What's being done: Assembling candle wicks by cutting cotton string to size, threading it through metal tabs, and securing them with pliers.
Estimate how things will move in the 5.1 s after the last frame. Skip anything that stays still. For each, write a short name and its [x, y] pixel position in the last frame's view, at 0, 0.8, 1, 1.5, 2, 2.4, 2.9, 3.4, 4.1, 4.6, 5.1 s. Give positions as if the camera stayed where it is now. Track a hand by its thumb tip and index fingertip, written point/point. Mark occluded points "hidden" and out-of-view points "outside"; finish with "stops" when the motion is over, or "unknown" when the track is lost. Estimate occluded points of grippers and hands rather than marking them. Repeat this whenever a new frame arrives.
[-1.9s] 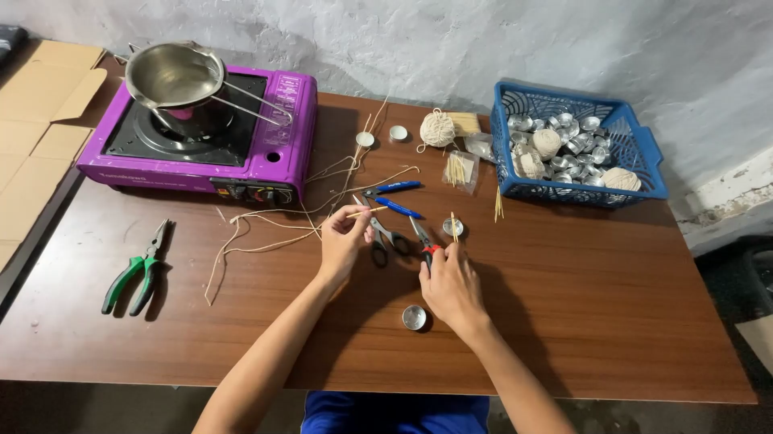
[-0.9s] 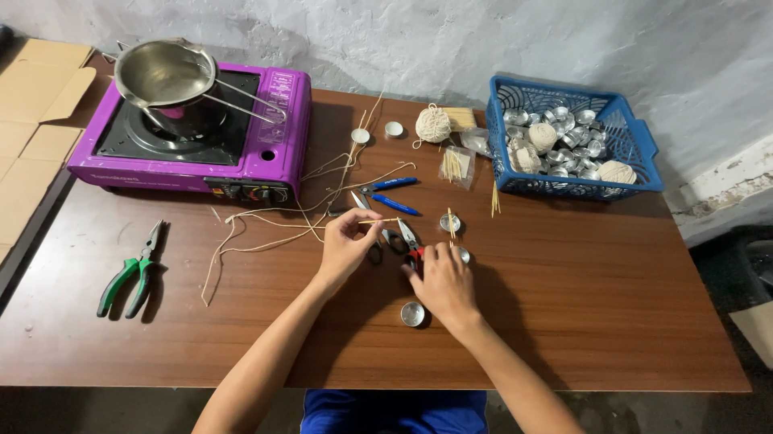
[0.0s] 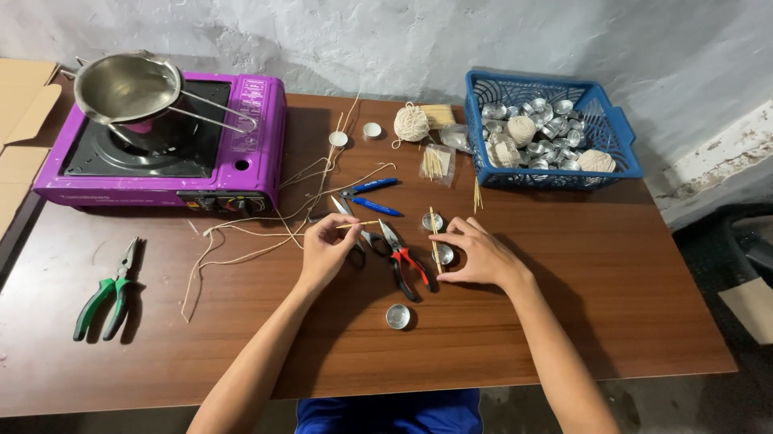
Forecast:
wooden stick wick holder: [359, 224] [359, 225] [359, 224] [358, 224] [358, 224] [356, 224] [355, 224] [358, 224] [377, 247] [364, 274] [357, 277]
left hand: [360, 227]/[357, 220] [360, 227]/[358, 220] [359, 227]/[357, 221] [358, 227]/[356, 221] [359, 227]/[357, 221] [359, 226]/[357, 221] [359, 226]/[357, 220] [360, 227]/[358, 220] [384, 250]/[384, 242] [319, 245]/[314, 235] [334, 238]/[332, 230]
right hand: [439, 284]/[435, 241] [446, 280]/[445, 239] [444, 281]/[444, 239] [456, 277]/[455, 244] [448, 272]/[446, 249] [447, 279]/[443, 250] [440, 283]/[439, 250] [443, 287]/[443, 247] [392, 251]/[391, 249] [376, 275]/[378, 271] [360, 260]/[370, 240]

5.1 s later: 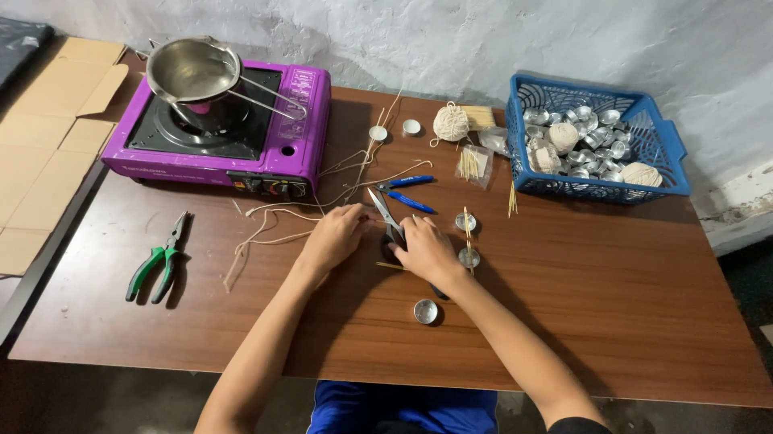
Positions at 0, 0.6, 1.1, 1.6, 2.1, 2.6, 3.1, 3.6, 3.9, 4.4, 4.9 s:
black-handled scissors: [390, 223] [394, 219] [409, 238] [411, 238] [402, 244] [402, 244] [403, 246] [406, 244] [406, 245] [413, 243] [401, 229]
left hand: [371, 226]/[369, 218] [369, 213]/[375, 207] [367, 209]/[351, 202] [377, 216]/[360, 205] [382, 221]/[368, 209] [387, 225]/[370, 212] [391, 227]/[373, 213] [390, 226]/[373, 213] [389, 228]/[373, 214] [376, 228]/[370, 214] [360, 223]/[357, 210]
right hand: [393, 250]/[404, 232] [392, 243]/[402, 227] [427, 258]/[416, 236] [403, 255]/[399, 251] [388, 262]/[392, 258] [391, 260]/[397, 267] [397, 261]/[402, 269] [401, 262]/[406, 270] [401, 263]/[407, 271] [405, 262]/[409, 260] [409, 247]/[406, 237]

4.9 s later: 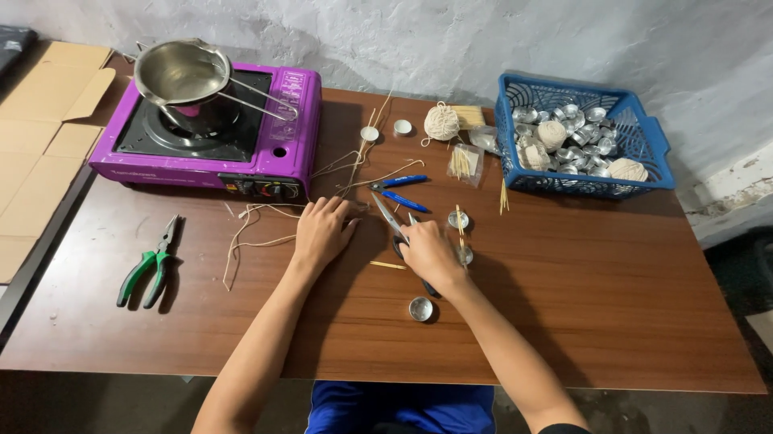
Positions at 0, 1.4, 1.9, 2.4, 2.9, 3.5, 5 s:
black-handled scissors: [396, 228] [383, 220] stops
wooden stick wick holder: [388, 265] [388, 265] [391, 266] [383, 215] [411, 211] [413, 219] [421, 232]
short wick with metal tab: hidden hidden [410, 218] [438, 236] [425, 232] stops
left hand: [355, 223]/[352, 211] [393, 274]/[388, 260] [393, 271]/[383, 260] [384, 223]/[387, 212] [411, 206]/[410, 205] [415, 217]/[415, 217] [425, 231]/[427, 232]
right hand: [404, 246]/[401, 236] [395, 209]/[399, 206] [415, 225]/[413, 218] [439, 229]/[436, 226] [428, 230]/[428, 224] stops

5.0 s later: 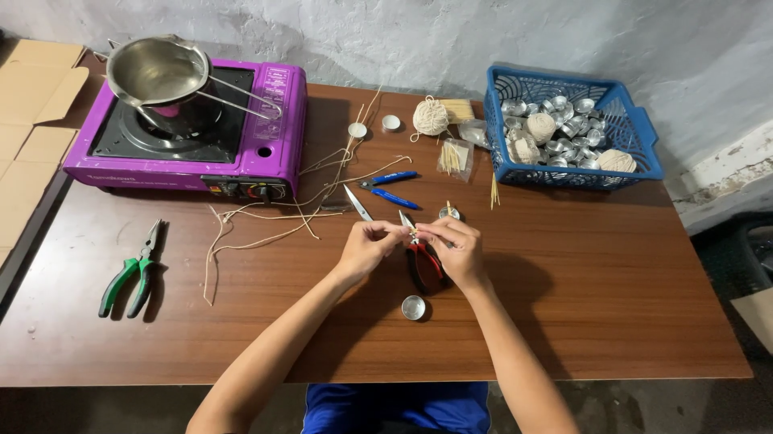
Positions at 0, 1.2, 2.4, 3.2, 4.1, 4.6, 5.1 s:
aluminum tealight cup: [413, 307] [413, 307] [413, 307] [413, 307] [413, 311] [449, 302] [465, 296]
wooden stick wick holder: [408, 231] [407, 235] [414, 309] [412, 313] [412, 307] [448, 296] [463, 290]
left hand: [412, 230]/[414, 232] [404, 234]/[408, 235] [414, 298]/[409, 275] [412, 299]/[409, 280] [400, 323]/[405, 283] [401, 316]/[405, 281] [405, 304]/[404, 275]
right hand: [416, 228]/[412, 226] [410, 234]/[411, 234] [406, 328]/[413, 323] [404, 333]/[413, 319] [416, 325]/[419, 302] [450, 317]/[455, 293] [465, 322]/[471, 280]

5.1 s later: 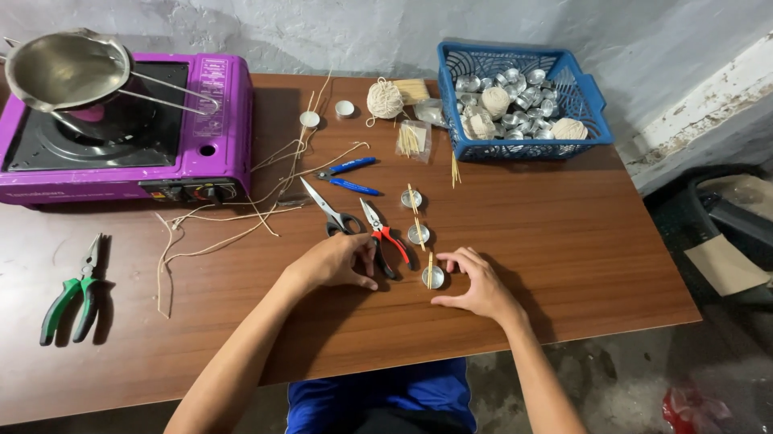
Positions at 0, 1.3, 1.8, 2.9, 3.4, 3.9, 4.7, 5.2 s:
left hand: [373, 291]/[370, 263] [377, 283]/[371, 258] [389, 279]/[387, 265] [383, 277]/[373, 264] [384, 275]/[378, 264] [385, 262]/[380, 257] [382, 258]/[378, 254] [380, 258]/[376, 257]
right hand: [434, 302]/[437, 260] [440, 287]/[439, 263] [436, 284]/[435, 265] [454, 267]/[444, 254] [462, 252]/[455, 244] [490, 90]/[487, 90] [470, 102]/[467, 101] [490, 152]/[493, 149]

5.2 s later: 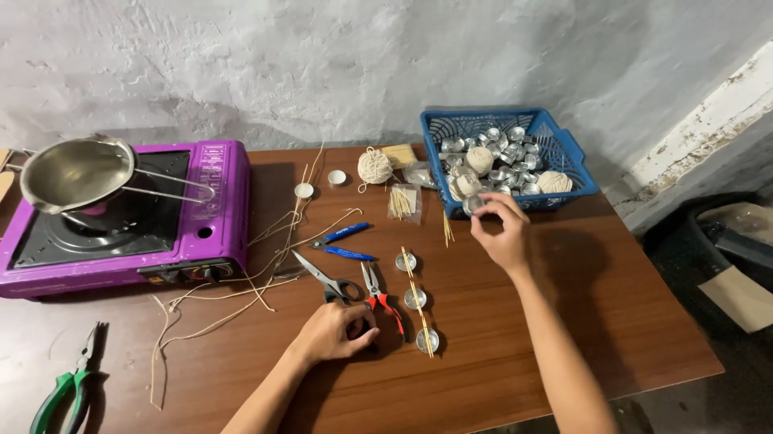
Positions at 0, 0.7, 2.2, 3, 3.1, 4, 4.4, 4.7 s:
aluminum tealight cup: [473, 206] [460, 239] [435, 250] [362, 376] stops
left hand: [375, 331]/[371, 330] [374, 333]/[369, 329] [316, 275]/[313, 264] [285, 284]/[279, 273] [284, 283]/[278, 275] [331, 272]/[323, 262] [327, 264]/[318, 257] [322, 264]/[313, 257]
right hand: [475, 216]/[477, 214] [457, 249]/[468, 220] [431, 264]/[431, 242] [363, 378]/[364, 342] [366, 369]/[365, 338] [337, 267]/[337, 246] [332, 278]/[333, 247] [328, 280]/[330, 255]

